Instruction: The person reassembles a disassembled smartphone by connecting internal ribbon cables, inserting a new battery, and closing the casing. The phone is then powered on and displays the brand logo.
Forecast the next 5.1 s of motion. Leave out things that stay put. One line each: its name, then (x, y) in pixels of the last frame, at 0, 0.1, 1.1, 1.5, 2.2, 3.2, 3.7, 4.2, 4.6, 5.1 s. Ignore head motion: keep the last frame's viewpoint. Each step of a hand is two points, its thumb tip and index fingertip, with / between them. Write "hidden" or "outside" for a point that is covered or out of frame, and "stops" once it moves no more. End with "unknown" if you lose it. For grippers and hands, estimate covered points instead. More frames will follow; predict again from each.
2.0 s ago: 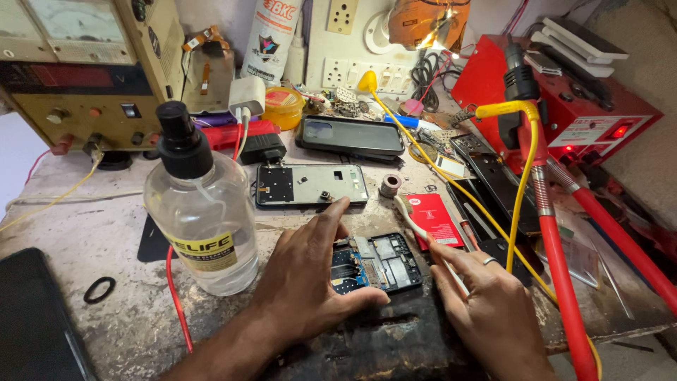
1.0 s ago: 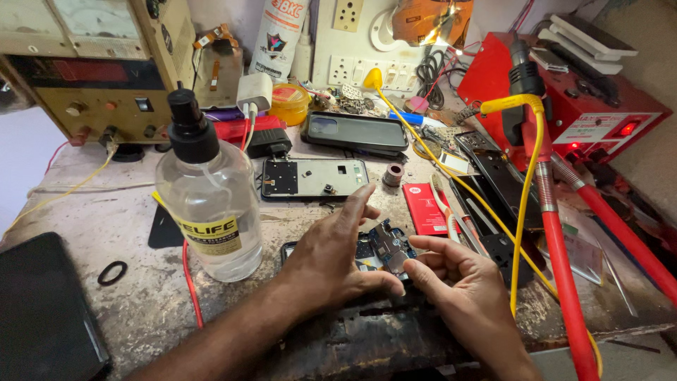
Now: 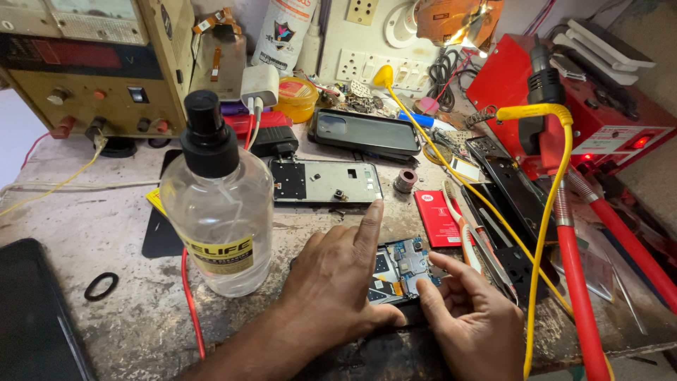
opened black smartphone frame: (370, 277) (372, 278) (394, 286) (400, 288) (399, 292) (402, 294) (402, 294) (403, 293) (397, 290) (394, 291)
blue phone motherboard with metal shields: (413, 265) (412, 266) (417, 234) (418, 230) (419, 233) (422, 235) (422, 238) (417, 235) (410, 231) (404, 233)
left hand: (402, 329)/(373, 193) (396, 329)/(368, 193) (402, 237)/(396, 238) (402, 233)/(407, 236) (398, 220)/(411, 234) (412, 232)/(414, 236) (404, 223)/(404, 238) (419, 238)/(417, 231) (415, 235)/(412, 223) (411, 238)/(408, 224)
right hand: (422, 285)/(435, 257) (416, 285)/(433, 260) (444, 236)/(439, 221) (435, 245)/(435, 217) (435, 252)/(442, 222) (442, 238)/(455, 223) (445, 239)/(453, 227) (443, 238)/(455, 216) (437, 237)/(432, 212) (430, 227)/(425, 210)

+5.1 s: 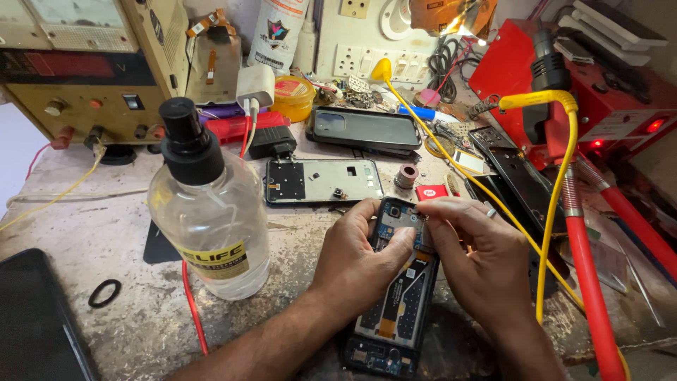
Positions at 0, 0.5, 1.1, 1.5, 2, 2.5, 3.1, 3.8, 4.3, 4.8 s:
opened black smartphone frame: (396, 288) (392, 280) (398, 256) (403, 261) (413, 281) (400, 289) (405, 304) (402, 304) (397, 297) (396, 293)
blue phone motherboard with metal shields: (405, 228) (400, 216) (383, 207) (374, 213) (379, 233) (360, 259) (362, 288) hidden hidden (344, 286)
left hand: (412, 233)/(410, 218) (398, 217)/(398, 207) (375, 197)/(388, 201) (385, 216)/(380, 196) (365, 232)/(388, 196) (341, 290)/(361, 248) (342, 303)/(365, 276) (340, 322)/(359, 293) (353, 333)/(356, 297) (350, 325)/(356, 283)
right hand: (432, 221)/(427, 203) (437, 216)/(424, 182) (388, 323)/(446, 216) (398, 324)/(450, 225) (417, 331)/(456, 230) (423, 344)/(427, 240) (446, 335)/(425, 285) (461, 341)/(468, 298) (505, 277)/(519, 257) (496, 230)/(496, 226)

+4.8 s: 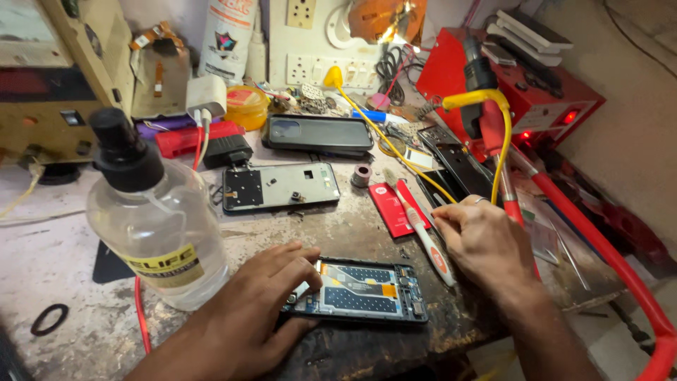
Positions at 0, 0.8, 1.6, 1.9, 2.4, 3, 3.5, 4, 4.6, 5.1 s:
opened black smartphone frame: (351, 290) (354, 293) (359, 285) (360, 282) (354, 275) (357, 261) (378, 257) (382, 266) (382, 263) (377, 262)
small metal razor blade: hidden hidden hidden hidden hidden (367, 234) (383, 226) (384, 238) (386, 243) (388, 247)
left hand: (310, 326)/(313, 284) (309, 329)/(316, 278) (316, 304)/(317, 270) (316, 299)/(315, 271) (317, 286)/(310, 263) (333, 254)/(325, 239) (361, 247)/(339, 233) (363, 263)/(343, 240) stops
right hand: (441, 224)/(442, 221) (434, 215)/(432, 200) (416, 213)/(419, 211) (414, 209)/(427, 211) (408, 210)/(404, 198) (383, 246)/(371, 230) (399, 231)/(391, 229) (399, 242)/(391, 240) (400, 249)/(395, 239) (405, 252)/(400, 240)

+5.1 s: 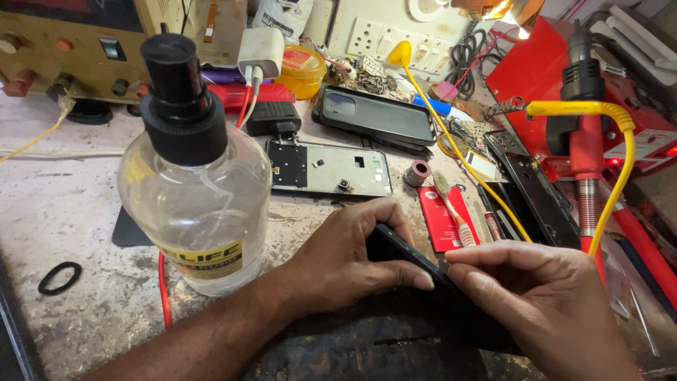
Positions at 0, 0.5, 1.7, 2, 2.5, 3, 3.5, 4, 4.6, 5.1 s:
left hand: (425, 287)/(402, 255) (425, 289)/(402, 254) (428, 294)/(421, 210) (429, 295)/(421, 210) (428, 294)/(422, 211) (429, 297)/(424, 225) (431, 296)/(424, 223) (429, 296)/(422, 225) (427, 296)/(422, 236) (426, 294)/(404, 259)

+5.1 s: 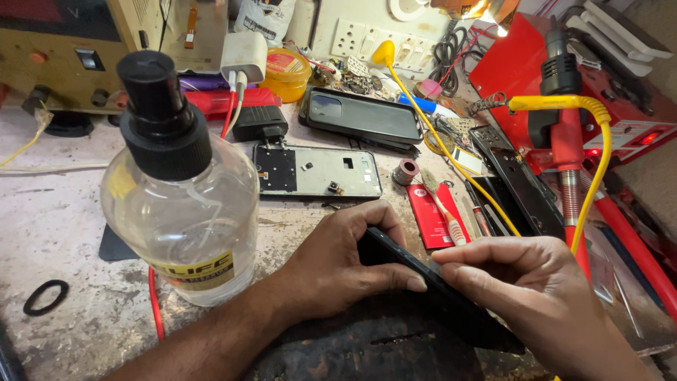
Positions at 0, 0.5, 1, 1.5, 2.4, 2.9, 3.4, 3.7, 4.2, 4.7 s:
small metal razor blade: (435, 267) (433, 265) (431, 266) (432, 267) (431, 266) (432, 267) (433, 265) (432, 265) (431, 268) (425, 255)
right hand: (457, 278)/(448, 264) (453, 273)/(444, 259) (452, 277)/(444, 263) (453, 277)/(442, 263) (453, 275)/(444, 264) (453, 271)/(441, 263) (447, 270)/(435, 260) (453, 275)/(447, 262) (446, 273)/(435, 265) (444, 265)/(436, 251)

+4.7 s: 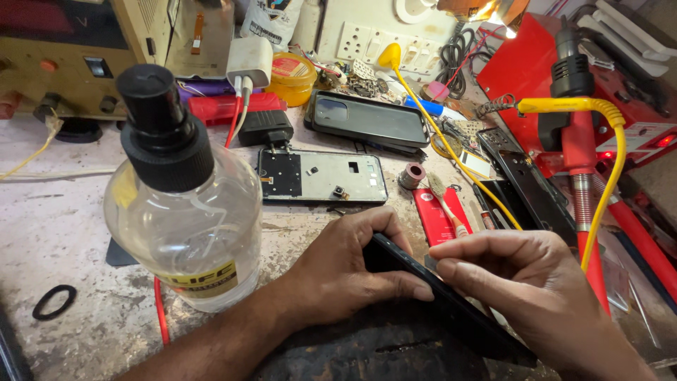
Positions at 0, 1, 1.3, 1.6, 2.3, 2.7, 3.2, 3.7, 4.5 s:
small metal razor blade: (432, 264) (448, 278) (452, 282) (448, 283) (446, 285) (461, 279) (450, 285) (445, 287) (442, 288)
right hand: (451, 273)/(442, 259) (482, 279)/(472, 259) (471, 288)/(467, 266) (469, 294)/(463, 272) (469, 296)/(463, 274) (466, 298)/(459, 267) (471, 294)/(460, 272) (469, 299)/(461, 281) (463, 302)/(461, 284)

